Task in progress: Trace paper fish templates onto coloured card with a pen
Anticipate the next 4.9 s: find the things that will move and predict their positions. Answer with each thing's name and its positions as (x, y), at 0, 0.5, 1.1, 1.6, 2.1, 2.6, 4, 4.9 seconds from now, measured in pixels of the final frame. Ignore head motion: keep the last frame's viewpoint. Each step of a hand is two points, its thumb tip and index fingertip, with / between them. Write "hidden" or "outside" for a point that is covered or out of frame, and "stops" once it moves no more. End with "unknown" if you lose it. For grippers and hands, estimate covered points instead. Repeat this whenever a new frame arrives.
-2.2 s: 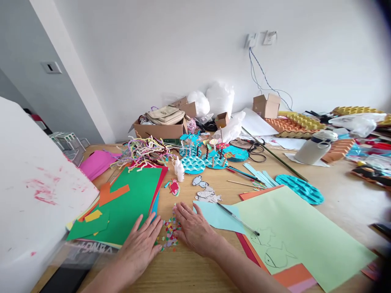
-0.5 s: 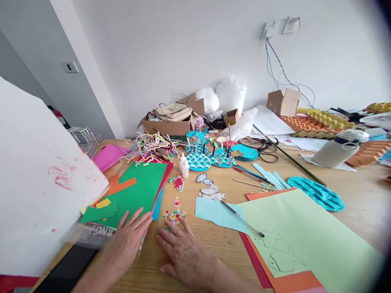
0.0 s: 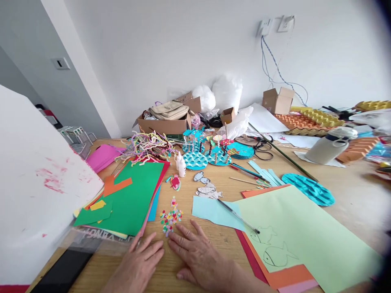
left hand: (149, 258)/(165, 249) (162, 249)/(172, 229) (155, 238)/(167, 220) (157, 247)/(169, 226) (157, 246)/(169, 225) (154, 237)/(165, 221) (159, 240)/(174, 227) (198, 234)/(210, 219)
right hand: (176, 280)/(166, 241) (176, 235)/(173, 211) (177, 221)/(175, 204) (180, 234)/(178, 211) (176, 245)/(171, 218) (175, 245)/(168, 219) (178, 244)/(173, 217) (258, 231)/(249, 226)

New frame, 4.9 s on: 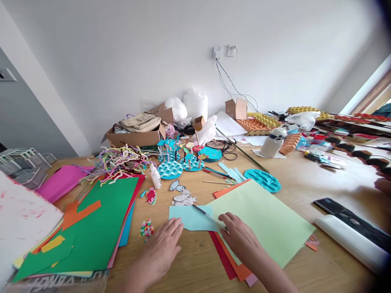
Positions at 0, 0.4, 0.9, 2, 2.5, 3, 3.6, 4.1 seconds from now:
pen: (209, 216) (210, 213) (232, 207) (182, 234) (162, 248) (175, 222) (192, 208) (193, 197)
left hand: (173, 247)/(184, 227) (180, 245)/(186, 225) (189, 243)/(191, 254) unknown
right hand: (226, 227)/(219, 225) (227, 219)/(224, 225) (241, 221)/(234, 219) (176, 245)/(173, 238) (157, 281)/(153, 266) (172, 235)/(168, 227) (184, 216)/(183, 210) (192, 197)/(186, 202)

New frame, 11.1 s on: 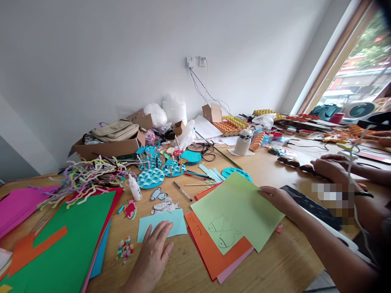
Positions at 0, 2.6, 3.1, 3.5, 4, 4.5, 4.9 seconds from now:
light green card with fish outlines: (237, 212) (186, 240) (184, 240) (187, 240) (197, 240) stops
right hand: (258, 193)/(260, 198) (221, 217)/(215, 216) (219, 230)/(212, 230) (219, 246)/(213, 246) (230, 224)/(228, 219) (230, 220)/(232, 221) (227, 220)/(230, 220)

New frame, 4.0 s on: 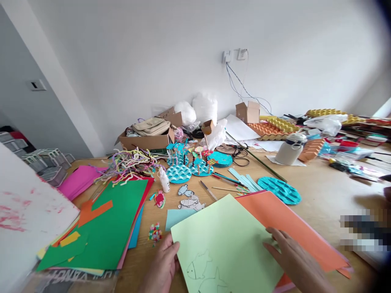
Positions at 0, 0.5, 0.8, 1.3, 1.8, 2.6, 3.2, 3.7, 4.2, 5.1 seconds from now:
light green card with fish outlines: (226, 248) (228, 248) (227, 249) (226, 248) (231, 244) (297, 270) (290, 281) (314, 284) (331, 217) (271, 251)
left hand: (183, 240)/(187, 230) (186, 244)/(191, 234) (191, 250)/(195, 245) unknown
right hand: (266, 242)/(264, 235) (266, 237)/(269, 239) (262, 237)/(266, 238) (255, 224)/(256, 221) (262, 206)/(265, 210) (314, 227)/(318, 232) (319, 230)/(316, 231) (354, 243)/(351, 236) (354, 220)/(355, 221) (295, 215)/(297, 216)

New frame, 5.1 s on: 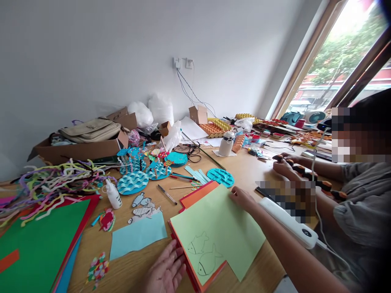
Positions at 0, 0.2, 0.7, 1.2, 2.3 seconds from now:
light green card with fish outlines: (219, 230) (218, 232) (220, 233) (245, 240) (220, 233)
orange card sheet: (199, 196) (199, 196) (200, 196) (227, 229) (202, 194)
left hand: (170, 253)/(176, 240) (173, 254)/(172, 238) (194, 250)/(192, 233) (202, 261)/(206, 236) (185, 265)/(183, 242)
right hand: (231, 196)/(232, 196) (230, 197)/(232, 198) (231, 199)/(229, 197) (240, 193)/(239, 192) (230, 197)/(236, 200)

